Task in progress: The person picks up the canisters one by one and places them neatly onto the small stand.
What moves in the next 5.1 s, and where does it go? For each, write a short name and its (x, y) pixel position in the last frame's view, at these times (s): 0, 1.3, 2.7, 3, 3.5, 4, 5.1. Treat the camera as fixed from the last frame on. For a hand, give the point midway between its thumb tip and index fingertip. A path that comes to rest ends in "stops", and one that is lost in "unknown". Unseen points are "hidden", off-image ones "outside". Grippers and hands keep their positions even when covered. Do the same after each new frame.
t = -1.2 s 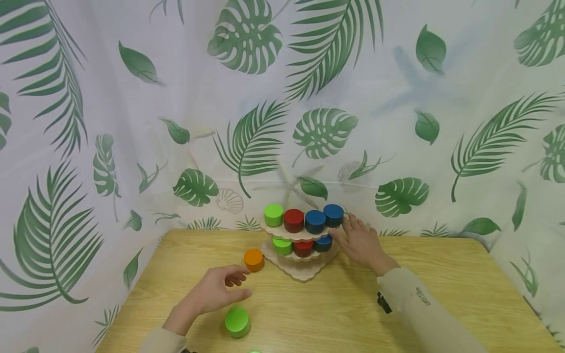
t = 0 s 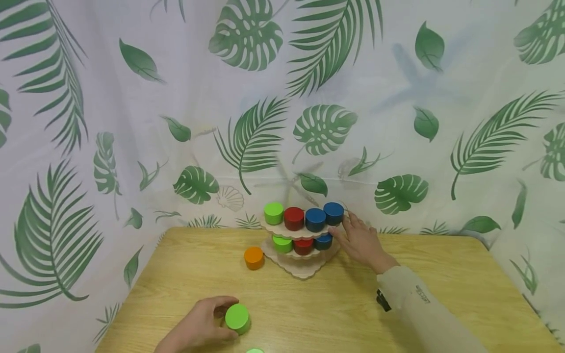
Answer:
green canister: (237, 319) (282, 281) (303, 268) (306, 266) (312, 263) (315, 262) (316, 260)
left hand: (253, 306) (292, 275) (311, 266) stops

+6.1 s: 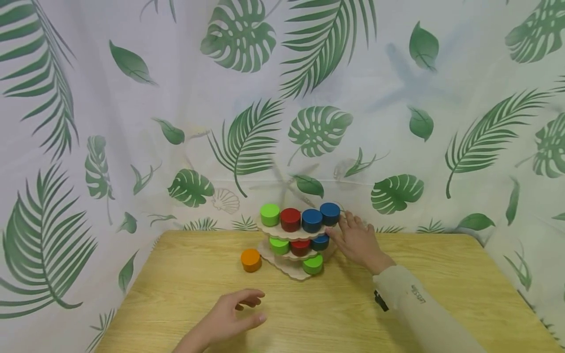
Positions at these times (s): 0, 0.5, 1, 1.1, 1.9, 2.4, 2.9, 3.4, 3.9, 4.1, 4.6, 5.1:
green canister: hidden hidden hidden hidden hidden (255, 350) (267, 329) (276, 305) (286, 286) (287, 281) (290, 275) (293, 270)
left hand: (275, 292) (264, 309) (263, 327) (264, 330) (266, 341) (268, 339) (280, 316) (287, 293) (297, 277) (298, 272) (300, 267) (300, 263)

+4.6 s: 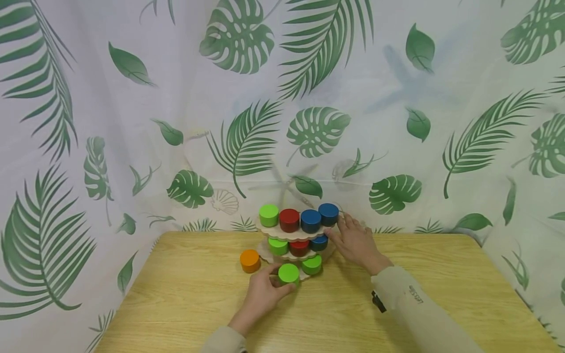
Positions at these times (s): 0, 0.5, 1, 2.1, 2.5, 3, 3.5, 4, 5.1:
left hand: (299, 267) (299, 263) (299, 261) (302, 261) (300, 259) (293, 262) (276, 258) (260, 252) (258, 252)

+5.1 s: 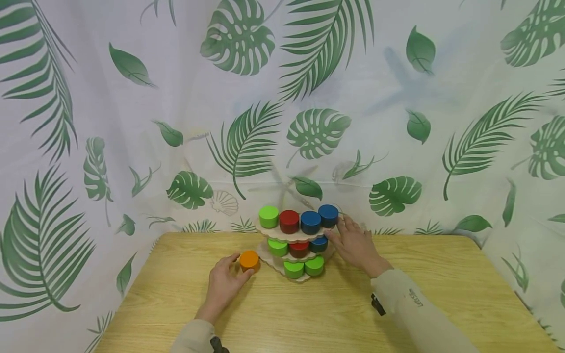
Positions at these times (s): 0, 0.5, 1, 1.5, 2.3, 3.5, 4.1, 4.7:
orange canister: (249, 261) (250, 261) (249, 261) (249, 261) (253, 261) (263, 262) (269, 262) (271, 262)
left hand: (258, 254) (259, 254) (260, 254) (260, 254) (264, 253) (274, 255) (280, 254) (283, 254)

